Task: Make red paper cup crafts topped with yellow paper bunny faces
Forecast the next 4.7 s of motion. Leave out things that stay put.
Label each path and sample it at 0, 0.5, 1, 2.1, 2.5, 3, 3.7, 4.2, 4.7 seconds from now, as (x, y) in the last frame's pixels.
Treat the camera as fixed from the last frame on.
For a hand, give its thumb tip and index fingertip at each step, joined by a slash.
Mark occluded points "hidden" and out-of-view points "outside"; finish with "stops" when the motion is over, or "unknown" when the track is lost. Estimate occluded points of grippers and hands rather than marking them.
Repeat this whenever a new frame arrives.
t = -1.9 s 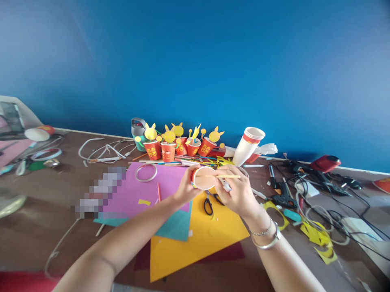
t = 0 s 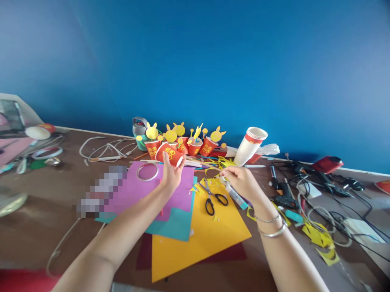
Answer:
red paper cup: (171, 155) (198, 168) (202, 176) (203, 177) (203, 178) (204, 178) (203, 175) (200, 174) (196, 177)
wooden stick: (223, 172) (235, 138) (241, 191) (232, 186) (233, 186) (230, 186) (224, 180) (273, 183) (249, 176)
left hand: (166, 151)/(174, 149) (203, 178)/(196, 161) (206, 185)/(202, 166) (207, 186)/(203, 167) (206, 187)/(203, 167) (207, 189)/(205, 169) (207, 186)/(204, 168) (204, 183)/(199, 164) (207, 188)/(202, 167)
right hand: (225, 170)/(222, 176) (232, 160)/(230, 162) (216, 174)/(212, 174) (212, 177)/(213, 182) (213, 176)/(213, 181) (211, 181)/(210, 179) (214, 178)/(216, 185) (295, 178)/(273, 189) (263, 158)/(268, 155)

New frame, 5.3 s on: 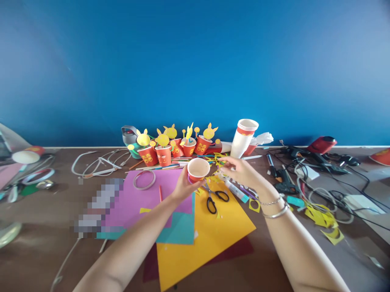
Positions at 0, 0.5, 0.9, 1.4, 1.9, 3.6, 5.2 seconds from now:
red paper cup: (197, 171) (200, 173) (194, 168) (188, 165) (184, 164) stops
black-handled scissors: (213, 196) (213, 196) (213, 196) (210, 192) (215, 176) (200, 175) (200, 176)
left hand: (205, 180)/(196, 164) (203, 181)/(200, 165) (202, 173)/(192, 162) (194, 168)/(187, 160) (189, 167)/(181, 157) (193, 168)/(181, 160) (192, 170)/(187, 164)
right hand: (222, 169)/(218, 161) (211, 171)/(210, 172) (219, 175)/(221, 179) (221, 194)/(214, 191) (214, 178)/(211, 176) (204, 173)/(201, 178) (209, 168)/(197, 185)

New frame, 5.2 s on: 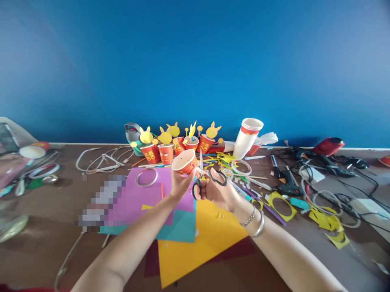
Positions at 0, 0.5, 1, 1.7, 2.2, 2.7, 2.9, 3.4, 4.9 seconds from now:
red paper cup: (185, 164) (185, 162) (192, 166) (190, 170) (179, 173) (178, 178) stops
black-handled scissors: (203, 174) (219, 180) (213, 197) stops
left hand: (194, 169)/(189, 163) (196, 168)/(184, 156) (201, 173)/(190, 160) (197, 175)/(193, 162) (182, 186)/(178, 174) (186, 184)/(182, 179) (184, 161)/(184, 165) (177, 149)/(178, 153) (181, 153)/(183, 157)
right hand: (211, 167)/(200, 184) (219, 187)/(216, 179) (216, 192)/(217, 189) (215, 162)/(212, 164) (206, 159)/(203, 159) (203, 162)/(203, 160) (204, 161)/(203, 160) (200, 154)/(198, 157) (188, 168)/(190, 163)

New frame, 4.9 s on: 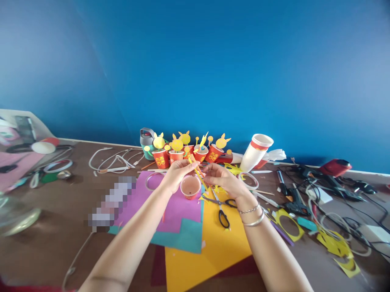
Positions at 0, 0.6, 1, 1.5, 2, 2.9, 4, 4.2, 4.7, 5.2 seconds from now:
yellow straw: (196, 169) (196, 168) (196, 169) (198, 173) (191, 166) (184, 161) (189, 165) (192, 166) (196, 170) (205, 187)
orange straw: (202, 176) (203, 168) (202, 167) (201, 167) (195, 164) (185, 154) (194, 163) (197, 164) (201, 167) (209, 184)
long pink straw: hidden hidden hidden hidden hidden (193, 170) (206, 166) (206, 161) (224, 156) (236, 218)
left hand: (199, 164)/(199, 167) (196, 160)/(192, 166) (194, 159)/(191, 163) (196, 161)/(195, 163) (185, 154)/(184, 157) (178, 150)/(175, 158) (183, 152)/(182, 156) (187, 155)/(188, 156) (193, 159)/(194, 161) (212, 177)/(206, 183)
right hand: (204, 178)/(204, 173) (207, 174)/(204, 169) (206, 174)/(201, 167) (213, 175)/(205, 164) (222, 180)/(215, 180) (204, 167)/(201, 168) (229, 183)/(229, 184) (229, 182)/(230, 182) (249, 154)/(248, 158) (227, 165)/(223, 167)

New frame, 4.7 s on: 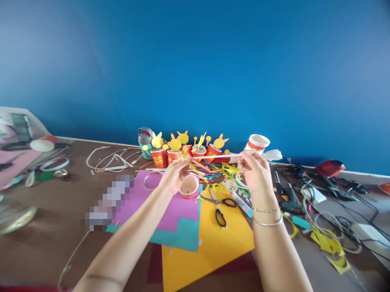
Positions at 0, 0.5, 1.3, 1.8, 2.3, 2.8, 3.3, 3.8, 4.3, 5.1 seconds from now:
yellow straw: (194, 169) (202, 186) (205, 187) stops
orange straw: (199, 166) (206, 183) (209, 187) (208, 193) stops
long pink straw: (221, 156) (231, 216) (212, 210) (207, 219) (209, 219) (208, 217) stops
left hand: (191, 158)/(191, 160) (209, 176)/(203, 182) (211, 180)/(210, 186) (212, 182)/(210, 186) (211, 183)/(211, 186) (212, 183)/(211, 185) (212, 180)/(212, 182) stops
right hand: (245, 154)/(244, 158) (223, 164)/(220, 167) (204, 170)/(209, 175) (201, 172)/(203, 177) (201, 173)/(201, 176) (203, 171)/(204, 174) (203, 170)/(203, 174) (203, 169)/(202, 173) stops

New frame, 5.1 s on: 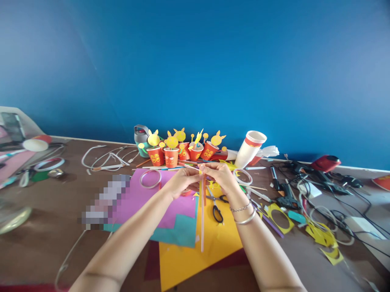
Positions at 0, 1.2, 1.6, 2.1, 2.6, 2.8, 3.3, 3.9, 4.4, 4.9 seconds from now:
yellow straw: (201, 187) (194, 170) (194, 170) (194, 170) (194, 171) (194, 171) (194, 171) (201, 185) stops
orange straw: (205, 190) (199, 171) (199, 171) (199, 171) (199, 171) (199, 171) (202, 166) (204, 193) stops
long pink straw: (202, 212) (205, 188) (205, 188) (205, 188) (205, 188) (205, 188) (204, 188) (201, 210) stops
left hand: (208, 176)/(208, 179) (195, 160)/(196, 163) (196, 161)/(196, 161) (196, 162)/(196, 161) (196, 162)/(196, 162) (197, 162)/(196, 162) (196, 163)/(196, 164) (210, 178)/(208, 181) stops
right hand: (199, 167)/(197, 168) (204, 180)/(204, 178) (205, 181)/(203, 180) (205, 183)/(203, 181) (205, 183)/(203, 181) (206, 183)/(203, 181) (212, 168)/(209, 168) (209, 179)/(206, 169) (207, 176)/(200, 171) (203, 177)/(204, 175)

